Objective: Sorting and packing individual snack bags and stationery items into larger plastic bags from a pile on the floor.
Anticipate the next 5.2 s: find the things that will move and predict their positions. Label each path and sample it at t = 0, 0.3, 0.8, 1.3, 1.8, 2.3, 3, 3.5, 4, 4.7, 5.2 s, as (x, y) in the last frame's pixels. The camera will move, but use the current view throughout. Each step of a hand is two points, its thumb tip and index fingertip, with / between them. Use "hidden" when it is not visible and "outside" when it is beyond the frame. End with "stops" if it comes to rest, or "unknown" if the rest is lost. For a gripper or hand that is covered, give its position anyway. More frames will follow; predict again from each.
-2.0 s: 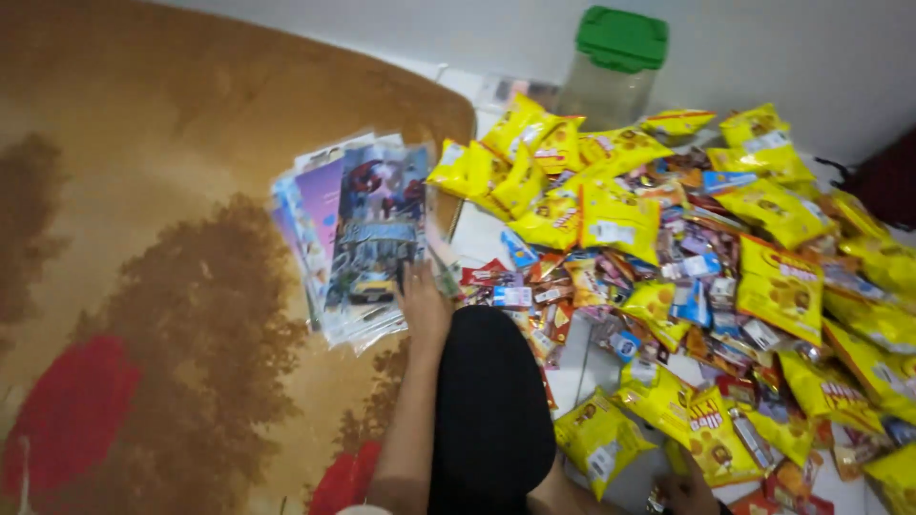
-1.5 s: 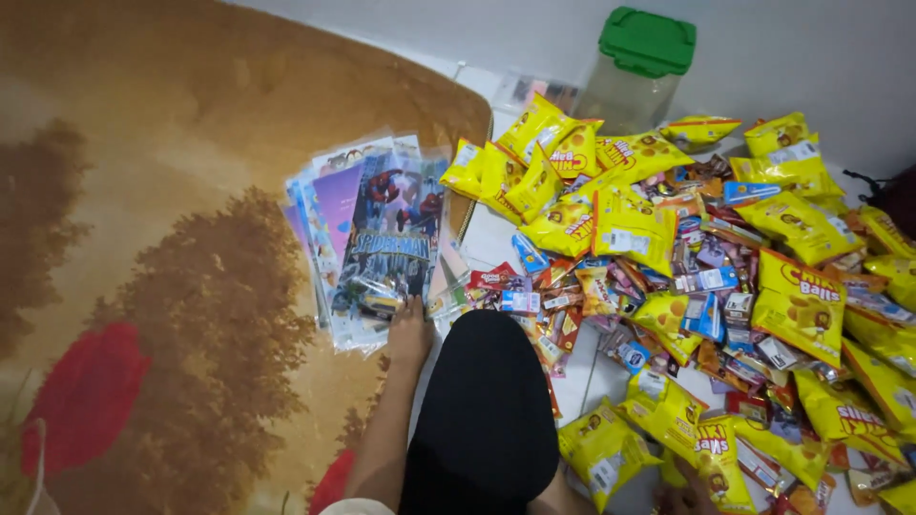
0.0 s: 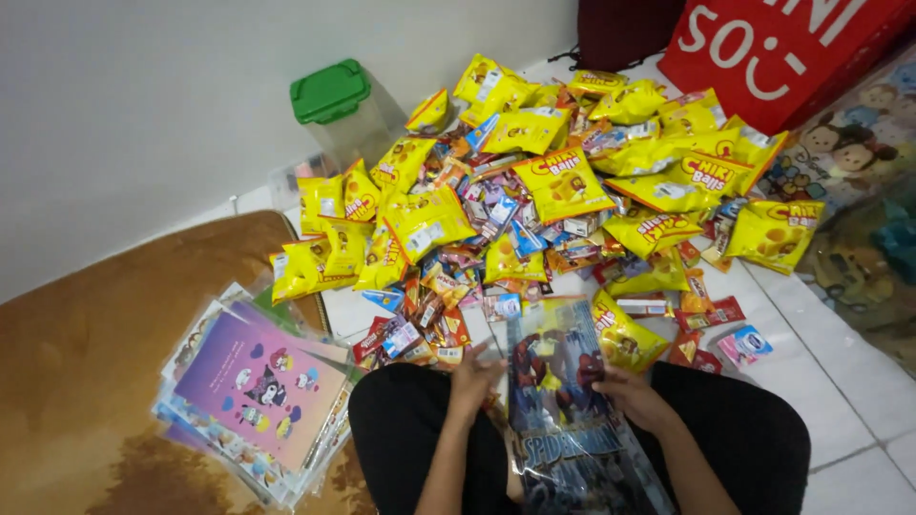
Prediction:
Spider-Man plastic bag: (572, 415) (573, 415) (575, 440) (576, 447) (576, 448) (573, 443) (575, 442) (590, 455) (601, 458) (611, 455) (589, 439)
small brown and blue milk carton: (501, 306) (501, 306) (501, 306) (501, 306) (501, 306) (501, 306) (446, 321) (549, 364) (555, 366) (543, 364) (539, 353)
left hand: (504, 361)/(489, 343) (517, 361)/(511, 355) (513, 361)/(499, 367) (526, 367)/(521, 358) (524, 372)/(509, 369) (482, 339)/(489, 310) (454, 312)/(433, 315) (566, 381)/(543, 346) (570, 388)/(561, 346) (534, 380)/(541, 352) (497, 323)/(507, 321)
right hand: (593, 386)/(583, 370) (596, 380)/(593, 361) (592, 362)/(600, 361) (584, 371)/(591, 362) (578, 376)/(582, 360) (578, 376)/(582, 361) (577, 376)/(584, 364) (579, 376)/(584, 364) (578, 377)/(583, 370) (606, 338)/(597, 336) (620, 350)/(612, 348)

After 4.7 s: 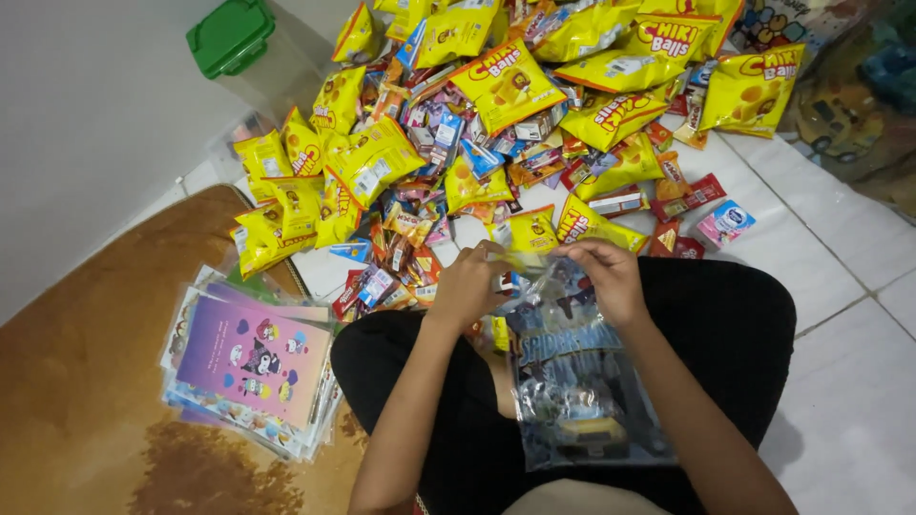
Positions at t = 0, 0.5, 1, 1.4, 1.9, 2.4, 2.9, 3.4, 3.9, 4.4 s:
Spider-Man plastic bag: (578, 362) (567, 350) stops
orange-red snack packet: (457, 318) (457, 318) (448, 287) (438, 256) hidden hidden hidden hidden hidden hidden
brown snack packet: hidden hidden hidden hidden hidden hidden (396, 258) (408, 248) (546, 278) hidden
left hand: (508, 303)/(511, 273) (459, 253)/(470, 248) (473, 303)/(475, 297) (436, 256)/(427, 241) (537, 284)/(550, 266) (389, 269)/(367, 250) (419, 264)/(393, 251) (419, 270)/(398, 253) (535, 288)/(538, 293) (422, 269)/(417, 247)
right hand: (570, 245)/(561, 244) (592, 254)/(585, 254) (577, 270)/(574, 272) (578, 274)/(573, 276) (578, 270)/(574, 272) (591, 274)/(584, 277) (590, 276)/(582, 278) (591, 281)/(581, 282) (586, 292)/(579, 292) (594, 295)/(586, 296)

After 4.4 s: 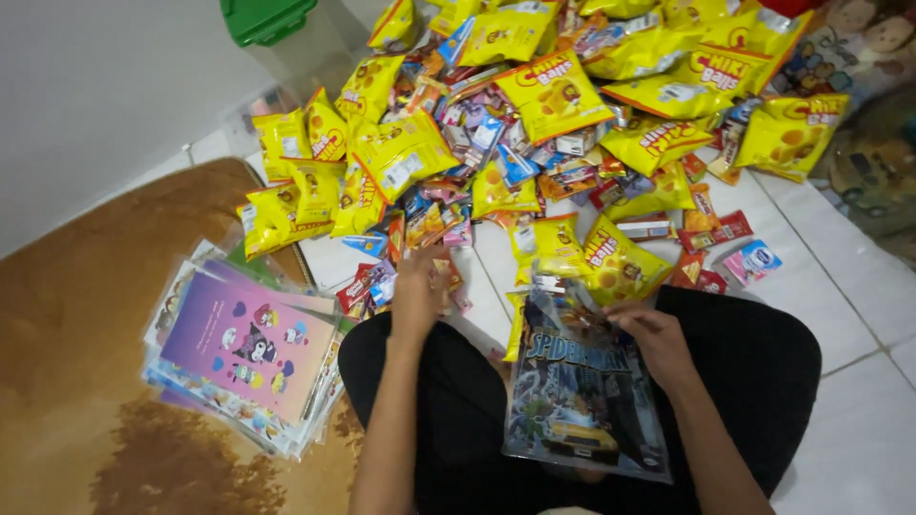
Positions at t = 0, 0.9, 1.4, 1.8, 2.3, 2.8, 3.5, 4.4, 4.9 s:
Spider-Man plastic bag: (584, 375) (578, 366) (577, 364) (575, 360) (584, 373) (595, 375) (579, 366) (578, 373) (567, 364)
purple snack packet: hidden hidden hidden (441, 236) (561, 287) hidden hidden hidden hidden
left hand: (448, 272)/(446, 249) (421, 269)/(381, 260) (442, 283)/(439, 279) (443, 241)/(436, 230) (557, 292)/(562, 274) (582, 318)/(582, 321) (515, 256)/(531, 226) (585, 310)/(594, 316) (468, 286)/(465, 272)

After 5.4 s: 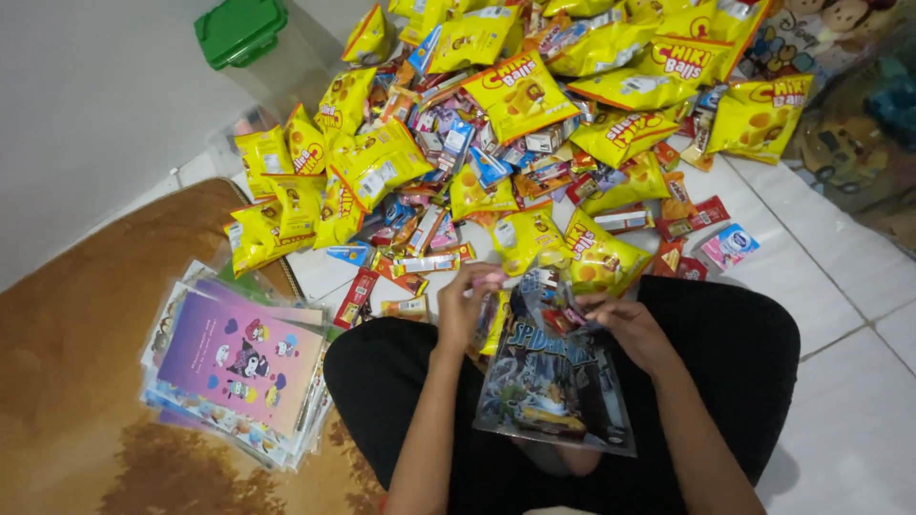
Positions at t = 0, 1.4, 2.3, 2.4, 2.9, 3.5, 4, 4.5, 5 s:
Spider-Man plastic bag: (555, 360) (551, 346) (547, 360) (548, 360) (561, 373) (544, 359) (541, 261) (546, 266) (576, 257)
small dark wrapped candy: hidden hidden (470, 252) (485, 259) (553, 283) hidden hidden hidden hidden
left hand: (497, 281)/(500, 267) (466, 228)/(454, 212) (466, 246)/(465, 250) (484, 256)/(473, 262) (576, 310)/(567, 302) (487, 268)/(500, 267) (429, 221)/(450, 213) (449, 230)/(436, 186) (524, 292)/(513, 265)
right hand: (598, 313)/(588, 317) (606, 319)/(599, 322) (603, 322)/(593, 322) (600, 316)/(590, 322) (595, 318)/(583, 320) (619, 271)/(612, 267) (642, 172)/(624, 167) (642, 173)/(627, 168) (695, 187)/(647, 174)

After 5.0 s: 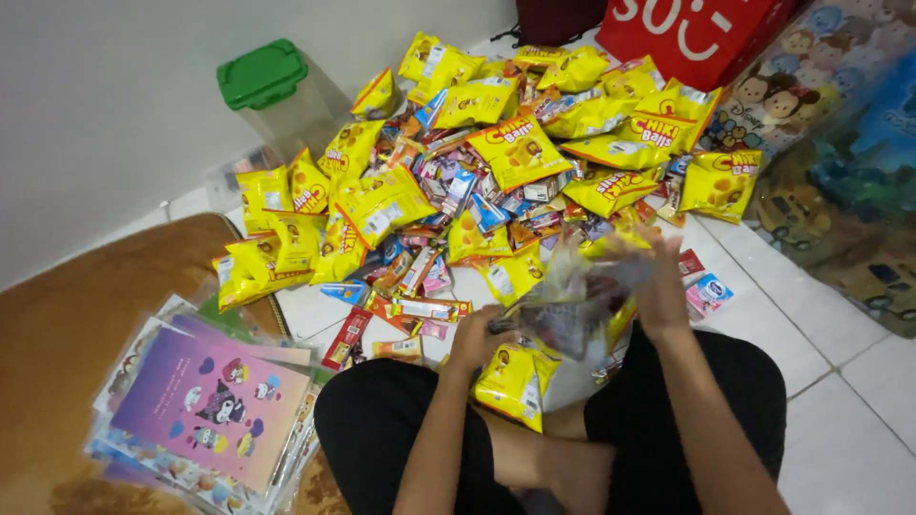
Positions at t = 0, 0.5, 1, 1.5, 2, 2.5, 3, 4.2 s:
Spider-Man plastic bag: (570, 300) (567, 231) (546, 237) (551, 232) (566, 249) (568, 249) (551, 241) (535, 257)
left hand: (516, 336)/(505, 309) (508, 300)/(509, 305) (520, 349)/(501, 316) (522, 336)/(504, 326) (527, 352)/(509, 312) (539, 354)/(529, 323) (520, 334)/(491, 301) (547, 362)/(514, 297)
right hand: (680, 236)/(635, 225) (548, 322)/(567, 302) (558, 348)/(558, 318) (565, 330)/(563, 309) (565, 349)/(566, 316) (553, 337)/(582, 305) (548, 347)/(563, 316) (566, 324)/(571, 295)

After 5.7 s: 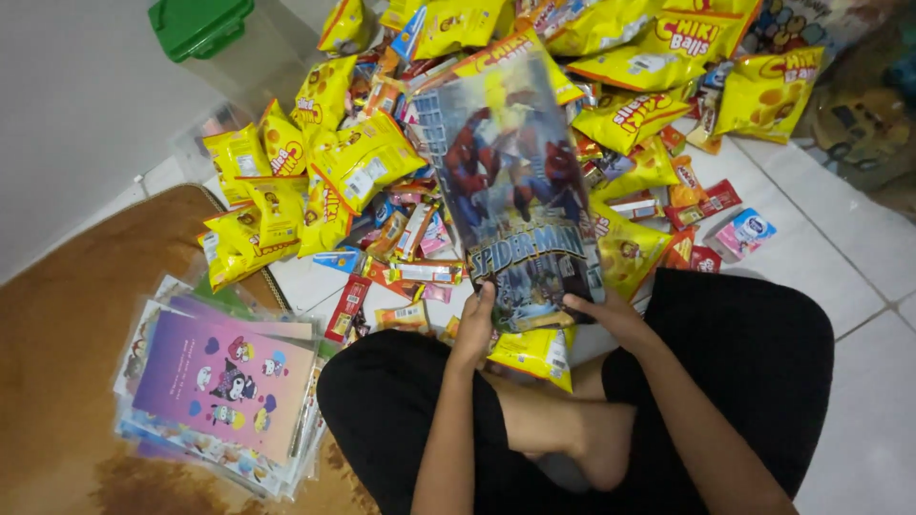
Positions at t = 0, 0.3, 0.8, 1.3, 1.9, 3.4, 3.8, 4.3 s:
Spider-Man plastic bag: (515, 193) (504, 225) (497, 207) (515, 206) (548, 228) (542, 186) (503, 194) (450, 202)
left hand: (480, 282)/(498, 294) (512, 286)/(497, 274) (485, 285)/(489, 279) (507, 304)/(497, 314) (543, 341)/(525, 298) (494, 289)/(502, 295) (518, 324)/(506, 282) (507, 310)/(470, 277)
right hand: (559, 301)/(580, 273) (546, 329)/(564, 271) (568, 289)/(569, 283) (577, 277)/(559, 285) (565, 257)/(576, 267) (556, 290)/(575, 264) (543, 295)/(558, 268) (522, 288)/(550, 262)

